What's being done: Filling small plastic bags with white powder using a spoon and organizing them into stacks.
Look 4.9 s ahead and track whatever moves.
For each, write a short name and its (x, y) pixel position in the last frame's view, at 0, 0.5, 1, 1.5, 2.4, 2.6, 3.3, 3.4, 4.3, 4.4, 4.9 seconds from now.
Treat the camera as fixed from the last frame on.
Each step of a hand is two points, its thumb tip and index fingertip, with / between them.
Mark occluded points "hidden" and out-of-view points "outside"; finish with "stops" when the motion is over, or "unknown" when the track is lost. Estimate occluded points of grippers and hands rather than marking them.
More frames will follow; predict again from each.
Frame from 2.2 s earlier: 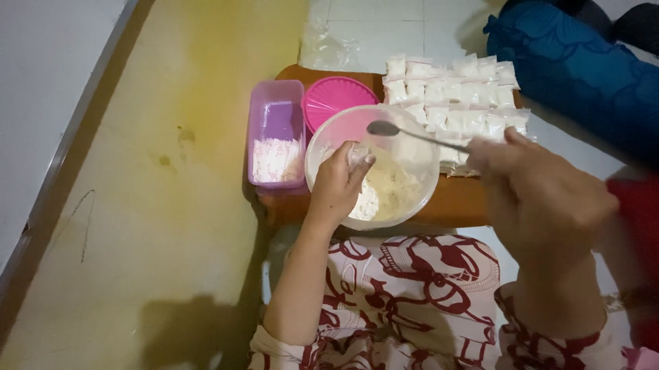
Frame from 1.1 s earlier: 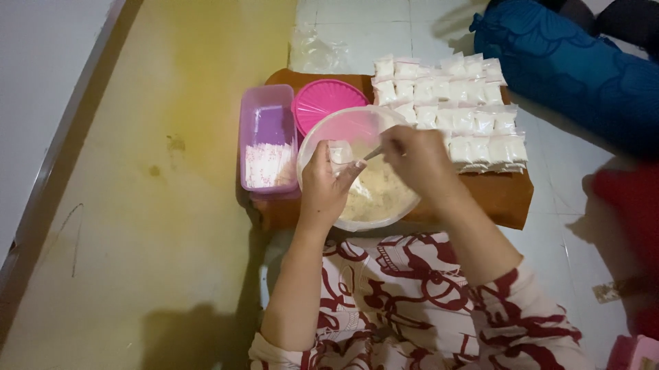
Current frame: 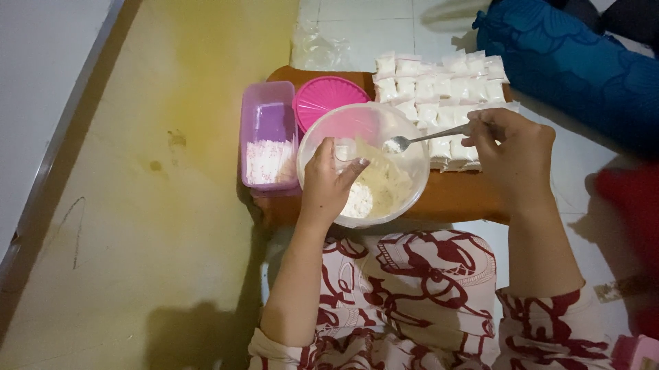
metal spoon: (438, 135) (435, 134) (406, 148) (404, 149) (379, 153) (376, 154) (445, 131) (442, 130) (429, 135) (407, 146) hidden
small plastic bag of white powder: (345, 152) (349, 154) (356, 158) (350, 157) (350, 156) (347, 154) (357, 157) (358, 158) (352, 158) stops
left hand: (364, 161)/(344, 155) (368, 163)/(347, 151) (370, 169)/(351, 149) (365, 165)/(351, 151) (371, 159)/(353, 156) (370, 159)/(351, 154) (374, 170)/(351, 149) (374, 173)/(351, 150) (366, 163)/(353, 148) (361, 157)/(356, 152) (374, 164)/(354, 156)
right hand: (472, 125)/(474, 120) (483, 121)/(483, 115) (454, 143)/(451, 136) (453, 160)/(458, 168) (370, 166)/(369, 158) (387, 154)/(384, 144) (498, 115)/(498, 111) (502, 113)/(505, 108) (472, 142)/(477, 131) (433, 138)/(428, 133) (372, 168)/(364, 163)

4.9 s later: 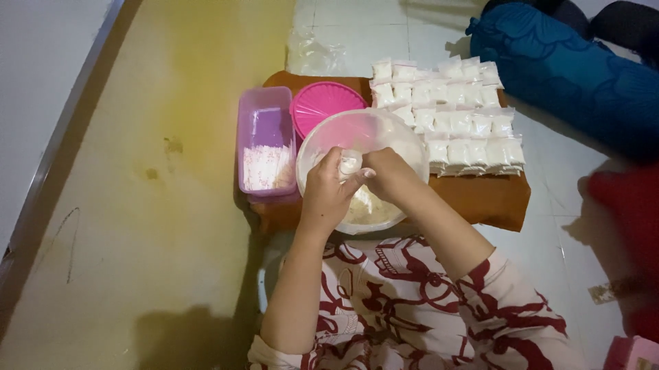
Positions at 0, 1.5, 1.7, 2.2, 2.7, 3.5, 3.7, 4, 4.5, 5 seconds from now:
metal spoon: hidden (429, 147) (430, 146) (430, 145) (429, 144) (386, 169) (388, 171) (424, 148) (393, 154) (373, 158)
right hand: (369, 173)/(361, 167) (470, 141)/(467, 136) (471, 141)/(468, 135) (470, 138)/(470, 133) (476, 136)/(478, 130) (424, 169)/(421, 161) (427, 178)/(424, 176) (480, 153)/(481, 145) (372, 172)/(367, 163) (386, 156)/(382, 150)

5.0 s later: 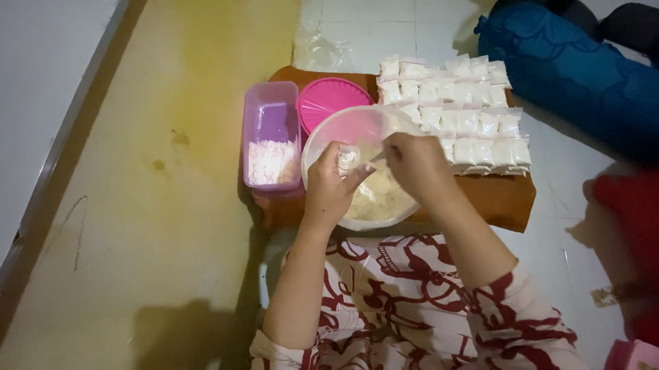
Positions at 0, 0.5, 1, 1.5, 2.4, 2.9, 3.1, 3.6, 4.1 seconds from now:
metal spoon: (378, 157) (432, 148) (435, 145) (408, 155) (377, 154) (401, 149) (411, 148) (437, 143) (444, 143)
right hand: (392, 155)/(387, 149) (470, 144)/(468, 136) (481, 135)/(484, 131) (454, 145)/(451, 140) (389, 147)/(384, 149) (374, 173)/(370, 163) (383, 162)/(380, 154) (481, 135)/(482, 130) (492, 133)/(496, 126)

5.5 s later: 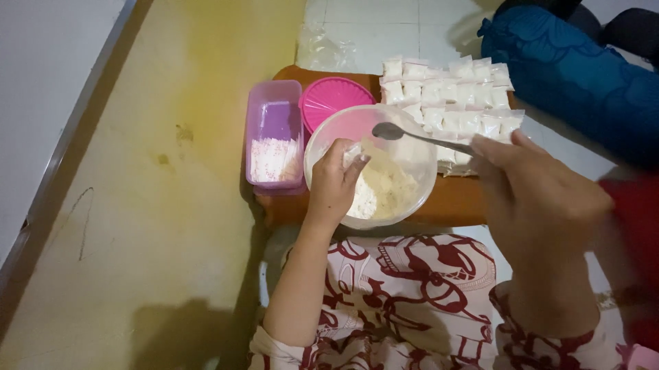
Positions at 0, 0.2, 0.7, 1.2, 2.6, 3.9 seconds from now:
metal spoon: (430, 141) (413, 151) hidden hidden hidden hidden
small plastic bag of white powder: (352, 155) (352, 156) (352, 158) (359, 157) (365, 163) (366, 168)
left hand: (364, 158)/(354, 147) (365, 153)/(358, 150) (379, 162)/(355, 153) (370, 165)/(350, 140) (357, 157)/(358, 145) (351, 157)/(353, 149)
right hand: (480, 150)/(486, 145) (438, 148)/(434, 146) (404, 164)/(401, 168) (376, 162)/(379, 154) (382, 161)/(381, 161) (382, 159)/(382, 157)

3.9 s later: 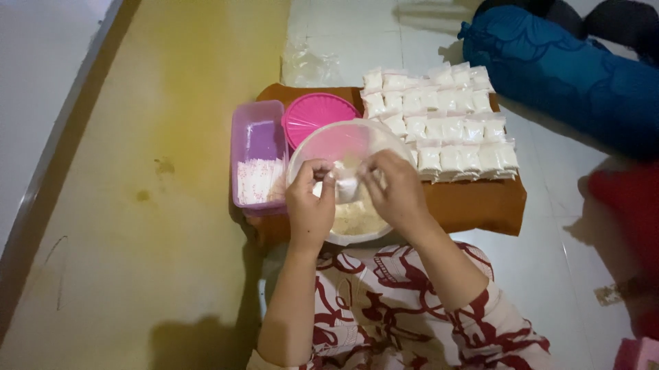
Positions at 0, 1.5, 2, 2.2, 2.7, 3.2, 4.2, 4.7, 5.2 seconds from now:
left hand: (331, 175)/(332, 167) (337, 174)/(336, 169) (346, 179)/(342, 165) (348, 182)/(345, 168) (347, 180)/(341, 168) (349, 186)/(345, 177) (341, 184)/(331, 183) (347, 192)/(344, 186) (342, 187)/(334, 187)
right hand: (363, 174)/(363, 172) (364, 180)/(365, 174) (365, 182)/(361, 168) (364, 183)/(359, 169) (362, 187)/(358, 170) (361, 189)/(364, 175) (360, 192)/(360, 177) (361, 195)/(359, 180) (359, 189)/(362, 180)

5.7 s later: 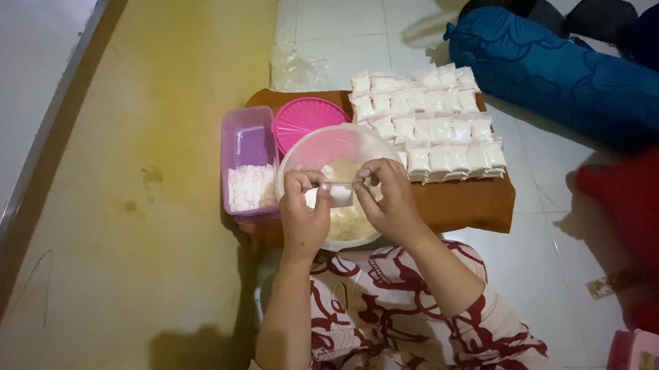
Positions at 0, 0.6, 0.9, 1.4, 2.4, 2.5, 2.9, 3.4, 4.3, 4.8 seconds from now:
small plastic bag of white powder: (341, 193) (343, 184) (447, 128) (434, 131) (431, 130) (419, 142) (406, 161) (400, 160) stops
empty clear plastic bag: hidden (310, 186) (300, 185) (308, 178) (303, 176) (303, 175) (304, 175) (299, 172) (229, 202) (265, 193)
left hand: (323, 184)/(311, 191) (322, 176)/(303, 185) (314, 176)/(296, 178) (313, 174)/(295, 175) (297, 177)/(286, 172) (299, 176)/(288, 172) (300, 177)/(288, 174) (303, 177)/(292, 170) (225, 198)/(221, 195) (272, 200)/(269, 199)
right hand: (355, 185)/(360, 179) (339, 198)/(345, 167) (434, 140)/(453, 118) (420, 143)/(438, 124) (424, 144)/(436, 124) (411, 156)/(419, 135) (401, 163)/(410, 139) (482, 116)/(495, 109) (339, 181)/(344, 172) (338, 181)/(343, 174)

